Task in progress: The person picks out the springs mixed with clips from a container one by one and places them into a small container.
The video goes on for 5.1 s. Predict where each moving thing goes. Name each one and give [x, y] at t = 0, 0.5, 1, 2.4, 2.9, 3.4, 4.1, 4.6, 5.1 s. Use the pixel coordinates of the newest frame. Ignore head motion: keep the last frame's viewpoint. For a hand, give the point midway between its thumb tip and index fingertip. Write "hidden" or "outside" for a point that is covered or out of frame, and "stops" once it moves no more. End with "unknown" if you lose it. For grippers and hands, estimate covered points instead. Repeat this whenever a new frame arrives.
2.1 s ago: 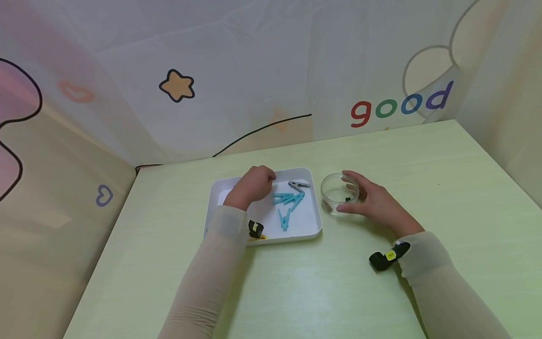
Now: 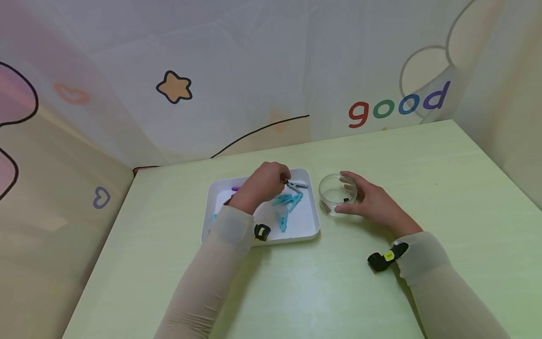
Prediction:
small dark brown spring: [285, 180] [287, 178] [292, 178] [312, 185] [333, 186] [337, 191] [340, 198] [342, 200] [343, 203]
left hand: [288, 181] [291, 178] [296, 178] [316, 185] [334, 186] [337, 190] [338, 196] [340, 198] [334, 188]

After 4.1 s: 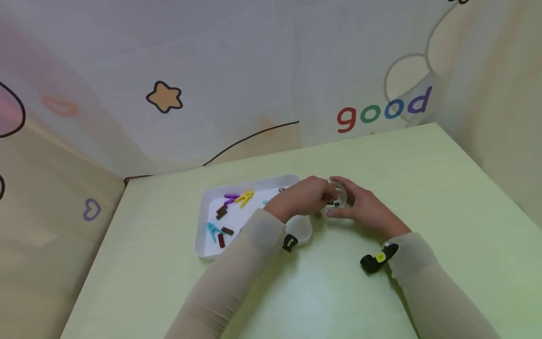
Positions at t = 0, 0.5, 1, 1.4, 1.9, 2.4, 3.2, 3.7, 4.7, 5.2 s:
left hand: [328, 200] [330, 202] [324, 192] [310, 190] [293, 192] [278, 190] [259, 189] [248, 193] [236, 197] [232, 200]

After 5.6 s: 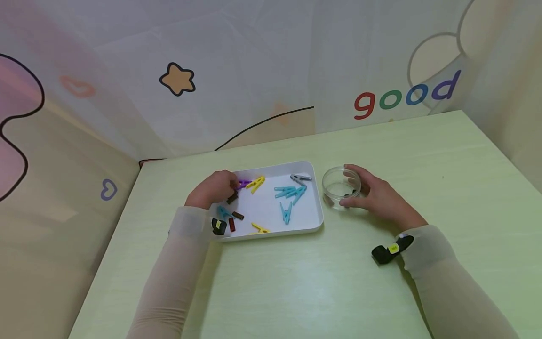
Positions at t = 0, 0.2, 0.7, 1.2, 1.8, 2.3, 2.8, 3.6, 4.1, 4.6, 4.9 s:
small dark brown spring: hidden hidden hidden [234, 187] [237, 183] [239, 180] [242, 178] [249, 177] [255, 179] [263, 180] [266, 181]
left hand: [241, 188] [241, 189] [241, 191] [241, 188] [245, 185] [247, 183] [251, 182] [258, 180] [263, 182] [270, 181] [274, 182]

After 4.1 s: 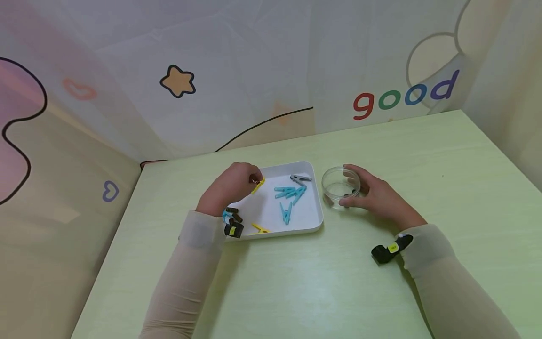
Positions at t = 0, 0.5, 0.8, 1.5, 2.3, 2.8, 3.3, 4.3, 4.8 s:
small dark brown spring: [255, 180] [262, 180] [265, 181] [272, 183] [282, 183] [289, 183] [296, 183] [314, 184] [320, 185]
left hand: [263, 182] [270, 182] [273, 183] [280, 184] [287, 184] [294, 184] [302, 184] [319, 185] [325, 186]

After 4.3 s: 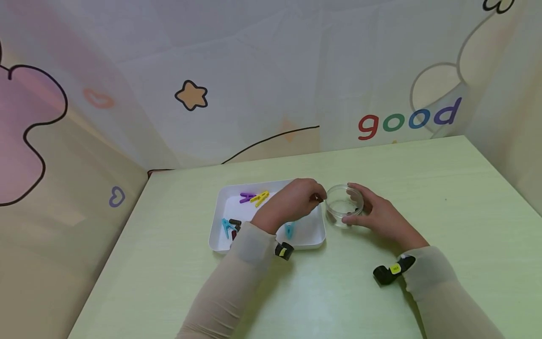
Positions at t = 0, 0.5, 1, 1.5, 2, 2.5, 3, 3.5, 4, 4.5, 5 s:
small dark brown spring: [318, 198] [324, 199] [331, 199] [336, 200] [338, 204] [334, 206] [332, 206] stops
left hand: [324, 199] [329, 200] [335, 201] [339, 200] [341, 203] [338, 204] [336, 204] [332, 203] [322, 202] [315, 202] [307, 202]

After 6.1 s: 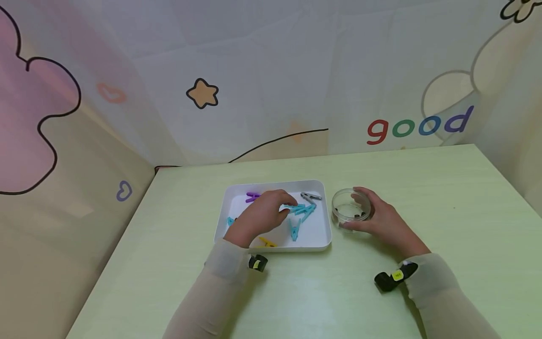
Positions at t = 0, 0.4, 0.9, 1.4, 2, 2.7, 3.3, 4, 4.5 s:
small dark brown spring: [241, 221] [241, 221] [241, 221] [241, 221] [241, 221] [241, 221] [244, 221] [247, 216] [250, 212]
left hand: [294, 206] [285, 207] [277, 209] [269, 211] [259, 213] [252, 216] [253, 217] [255, 215] [258, 211]

